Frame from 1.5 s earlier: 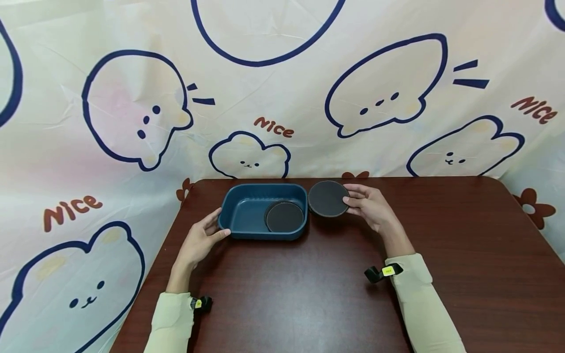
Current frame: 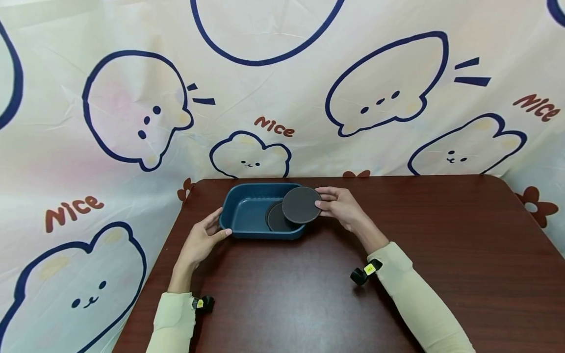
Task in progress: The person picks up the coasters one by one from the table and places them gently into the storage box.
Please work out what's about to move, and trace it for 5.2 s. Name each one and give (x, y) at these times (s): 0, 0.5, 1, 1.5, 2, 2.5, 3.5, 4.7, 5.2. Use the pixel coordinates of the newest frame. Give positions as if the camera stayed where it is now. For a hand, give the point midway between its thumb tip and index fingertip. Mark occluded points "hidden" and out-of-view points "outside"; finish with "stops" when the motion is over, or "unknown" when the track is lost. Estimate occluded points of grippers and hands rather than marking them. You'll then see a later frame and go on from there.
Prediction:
round black coaster: (301, 205) (294, 205) (287, 206) (285, 209) (286, 212) stops
round black coaster: (325, 201) (325, 201) (325, 201) (325, 201) (325, 201) (325, 201) (324, 201) (340, 207) (349, 204)
right hand: (310, 196) (301, 195) (294, 195) (289, 197) (290, 195) (320, 191) (319, 194) (345, 197) (356, 197)

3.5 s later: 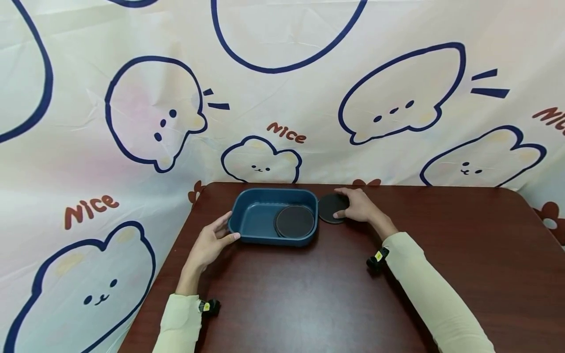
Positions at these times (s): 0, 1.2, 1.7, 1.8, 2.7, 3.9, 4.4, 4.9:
round black coaster: (334, 208) (351, 214) (359, 211) (361, 212) (366, 209) (367, 206) (362, 203) (351, 203)
right hand: (328, 200) (355, 204) (366, 205) (368, 205) (375, 205) (376, 200) (372, 197) (360, 197)

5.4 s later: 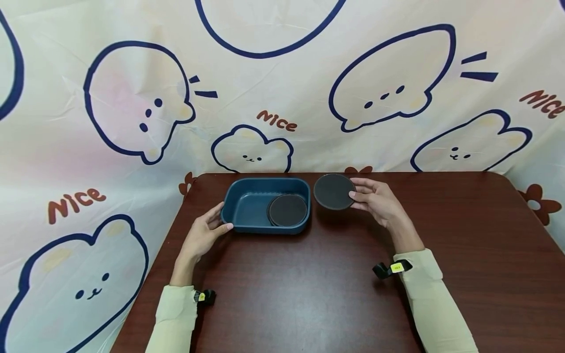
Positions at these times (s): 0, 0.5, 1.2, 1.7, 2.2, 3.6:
round black coaster: (335, 191) (326, 194) (315, 196) (306, 197) (300, 197) (286, 201)
right hand: (343, 186) (335, 188) (324, 188) (315, 188) (308, 187) (292, 190)

